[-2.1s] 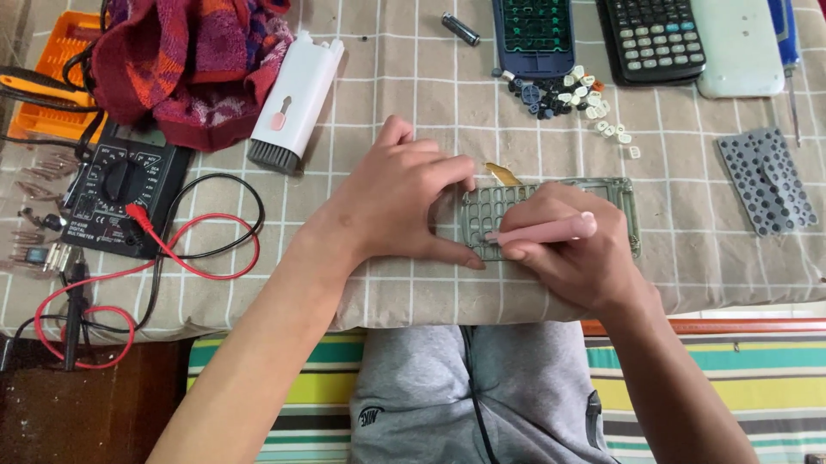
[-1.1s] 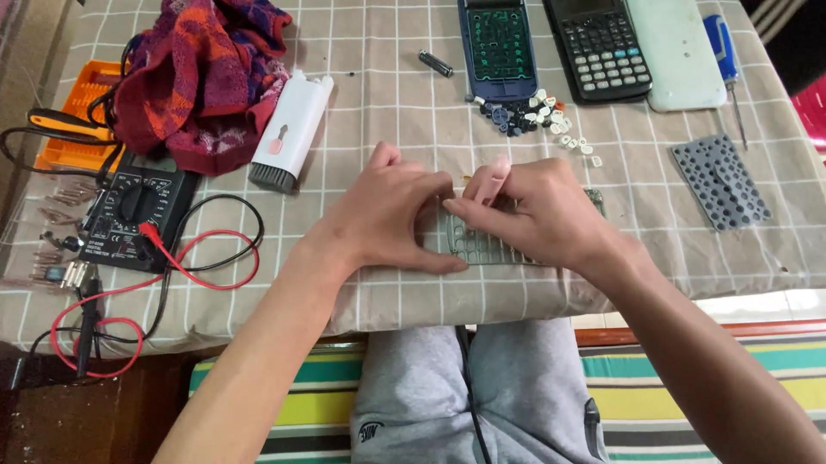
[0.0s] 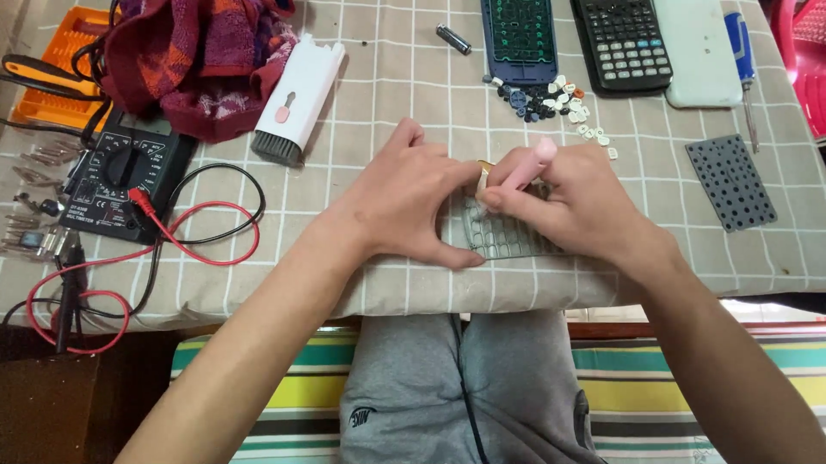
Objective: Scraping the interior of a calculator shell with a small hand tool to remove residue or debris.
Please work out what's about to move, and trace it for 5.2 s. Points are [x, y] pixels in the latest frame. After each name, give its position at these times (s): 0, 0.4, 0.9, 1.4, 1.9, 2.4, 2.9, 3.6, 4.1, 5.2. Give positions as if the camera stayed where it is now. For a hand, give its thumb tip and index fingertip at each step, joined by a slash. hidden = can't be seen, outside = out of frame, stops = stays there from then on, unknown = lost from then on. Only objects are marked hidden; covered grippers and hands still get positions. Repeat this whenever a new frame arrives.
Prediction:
pink pen-shaped scraping tool: [519, 174] [519, 173] [522, 172] [522, 174] [517, 173] [525, 179] [521, 187] [524, 207] [535, 203] [499, 194]
left hand: [475, 262]/[461, 198] [478, 263]/[463, 200] [482, 262]/[466, 199] [479, 267]/[463, 199] [483, 267]/[460, 200] [479, 263]/[465, 199] [480, 264]/[465, 202] [481, 263]/[469, 199] [482, 272]/[470, 199] [481, 266]/[479, 210]
right hand: [485, 188]/[504, 199] [484, 183]/[501, 195] [484, 185]/[501, 193] [484, 194]/[500, 205] [482, 187]/[498, 197] [487, 197]/[500, 206] [489, 203]/[501, 213] [492, 224]/[503, 231] [500, 225]/[505, 239] [467, 228]/[494, 239]

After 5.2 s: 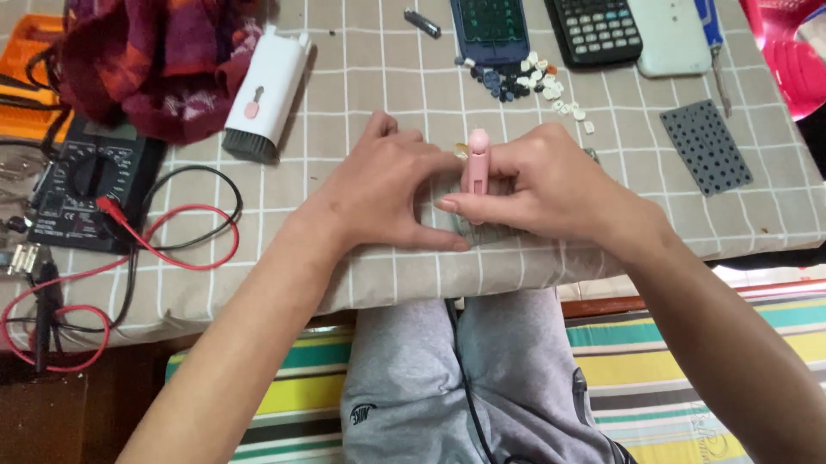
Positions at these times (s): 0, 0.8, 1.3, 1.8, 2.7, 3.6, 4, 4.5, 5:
pink pen-shaped scraping tool: [478, 173] [480, 156] [479, 165] [489, 164] [487, 135] [473, 156] [476, 153] [483, 143] [492, 146]
left hand: [466, 248]/[460, 192] [465, 251]/[452, 201] [466, 251]/[440, 200] [464, 255]/[469, 191] [469, 252]/[465, 186] [470, 252]/[438, 202] [469, 250]/[446, 199] stops
right hand: [449, 210]/[477, 219] [445, 193]/[469, 199] [450, 205]/[479, 213] [457, 203]/[478, 209] [456, 167]/[473, 163] [448, 192]/[488, 193] [452, 194]/[477, 202] [457, 184]/[488, 182] [456, 186]/[477, 182]

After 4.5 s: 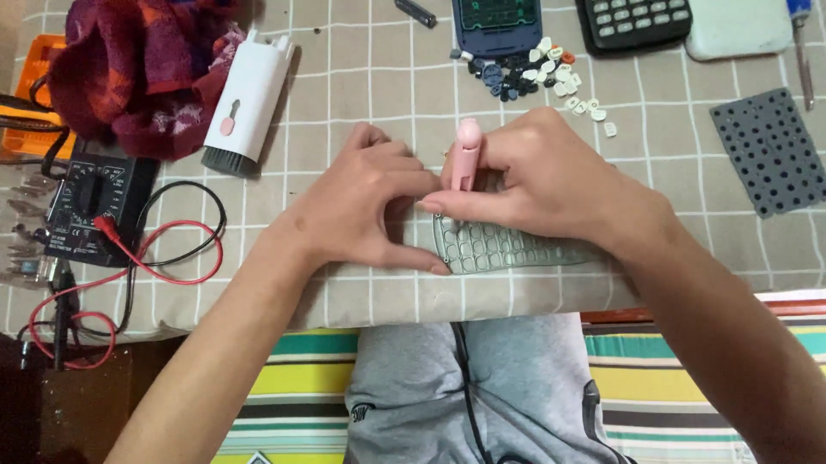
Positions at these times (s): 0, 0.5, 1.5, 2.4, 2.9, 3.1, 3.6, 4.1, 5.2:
pink pen-shaped scraping tool: [463, 162] [471, 167] [461, 172] [454, 174] [460, 172] [464, 209] [477, 195] [501, 216] [494, 213]
gray-green calculator front shell: [524, 229] [525, 226] [526, 226] [530, 227] [528, 229] [524, 229] [531, 251] [530, 251] [523, 248]
left hand: [445, 279]/[428, 219] [446, 281]/[427, 216] [446, 280]/[407, 225] [450, 279]/[416, 224] [445, 278]/[421, 230] [447, 283]/[446, 224] [447, 294]/[414, 223] [453, 300]/[454, 212] [456, 297]/[443, 215]
right hand: [431, 210]/[470, 205] [428, 212]/[455, 207] [421, 213]/[448, 205] [416, 210]/[451, 206] [415, 215]/[448, 212] [425, 249]/[442, 239] [435, 217]/[444, 214] [452, 220]/[468, 229] [439, 213]/[453, 225]

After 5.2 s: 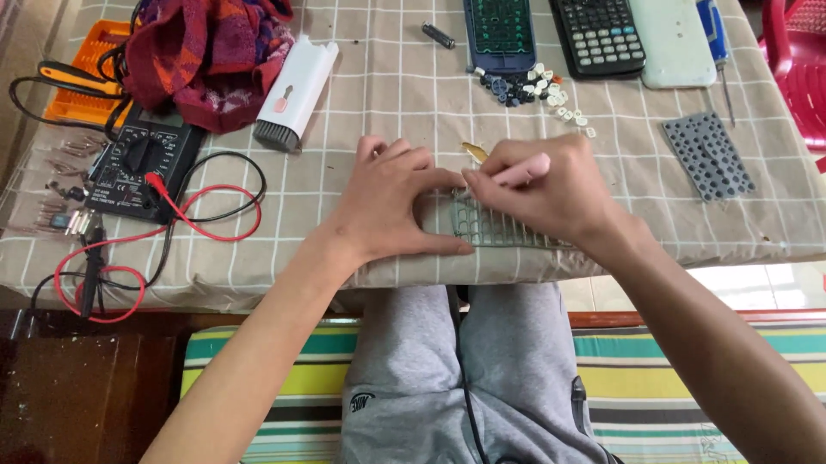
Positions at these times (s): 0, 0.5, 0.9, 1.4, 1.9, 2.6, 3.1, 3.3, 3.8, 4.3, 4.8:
pink pen-shaped scraping tool: [512, 175] [514, 195] [614, 231] [584, 255] [541, 264] [538, 286] [561, 264] [565, 268] [571, 277] [563, 273] [544, 268]
left hand: [473, 255]/[461, 190] [477, 256]/[464, 190] [472, 254]/[459, 190] [473, 268]/[457, 197] [482, 272]/[456, 204] [480, 270]/[458, 204] [479, 272]/[455, 206] [479, 274]/[455, 204] [495, 289]/[492, 177] [514, 262]/[495, 178] [503, 253]/[488, 186]
right hand: [468, 175]/[478, 186] [468, 199]/[475, 199] [565, 231]/[570, 220] [598, 279]/[581, 257] [542, 286]/[533, 248] [537, 312]/[543, 279] [563, 293]/[566, 258] [566, 290]/[563, 258] [575, 296]/[569, 265] [565, 288]/[564, 257] [547, 294]/[549, 250]

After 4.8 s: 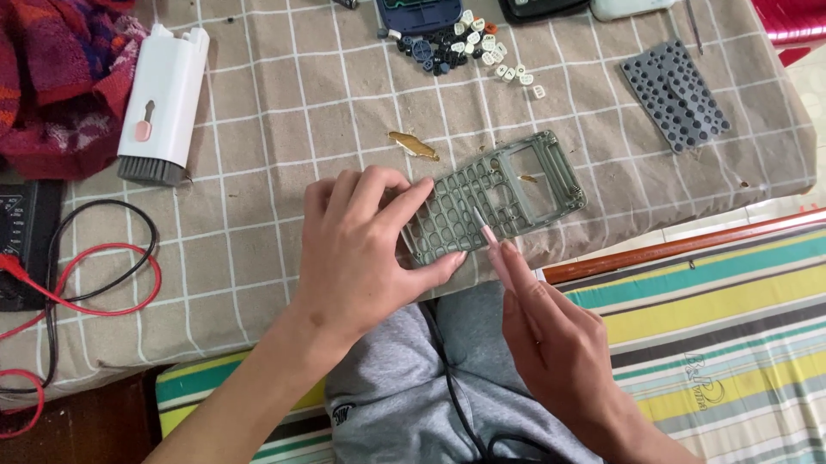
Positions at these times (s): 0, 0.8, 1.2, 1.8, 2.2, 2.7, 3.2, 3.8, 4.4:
pink pen-shaped scraping tool: [505, 269] [512, 276] [515, 275] [509, 264] [515, 262] [514, 263] [469, 294] [549, 260] [626, 230]
left hand: [458, 257]/[426, 183] [462, 260]/[427, 182] [464, 262]/[431, 183] [460, 261]/[427, 182] [461, 259]/[426, 184] [445, 280]/[425, 189] [447, 281]/[424, 187] [445, 279]/[428, 189] [446, 274]/[427, 187]
right hand: [514, 297]/[508, 248] [529, 312]/[514, 262] [523, 304]/[513, 252] [512, 301]/[509, 253] [520, 289]/[513, 245] [518, 291]/[517, 242] [477, 325]/[467, 278] [562, 285]/[551, 244] [633, 255]/[630, 208]

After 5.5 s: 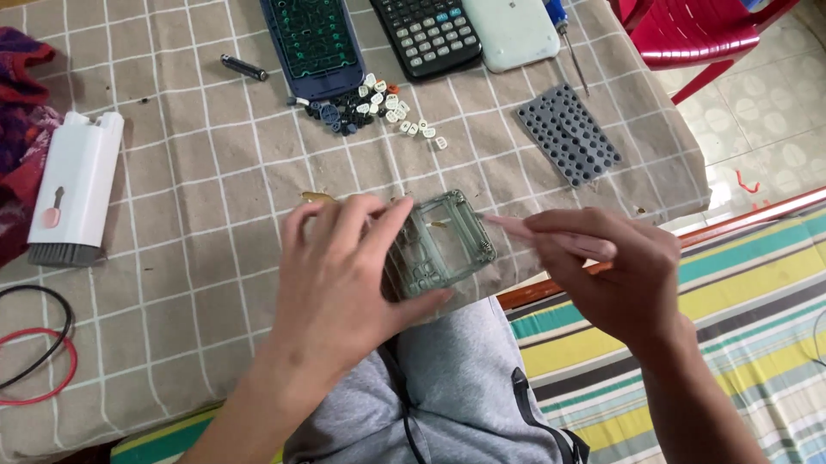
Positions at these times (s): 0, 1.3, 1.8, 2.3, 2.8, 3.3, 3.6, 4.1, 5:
pink pen-shaped scraping tool: [547, 237] [523, 236] [480, 199] [462, 254] [485, 237] [471, 247] [486, 211] [570, 317] [522, 281]
left hand: [459, 298]/[406, 199] [449, 294]/[414, 208] [447, 295]/[410, 215] [447, 292]/[406, 214] [447, 295]/[410, 212] [445, 292]/[402, 206] [448, 297]/[407, 215] [449, 297]/[406, 206] [449, 303]/[410, 208]
right hand: [540, 234]/[534, 227] [502, 228]/[508, 238] [458, 182]/[472, 215] [444, 243]/[452, 261] [469, 217]/[480, 240] [480, 221]/[460, 244] [475, 198]/[467, 227] [564, 285]/[555, 308] [485, 285]/[527, 318]

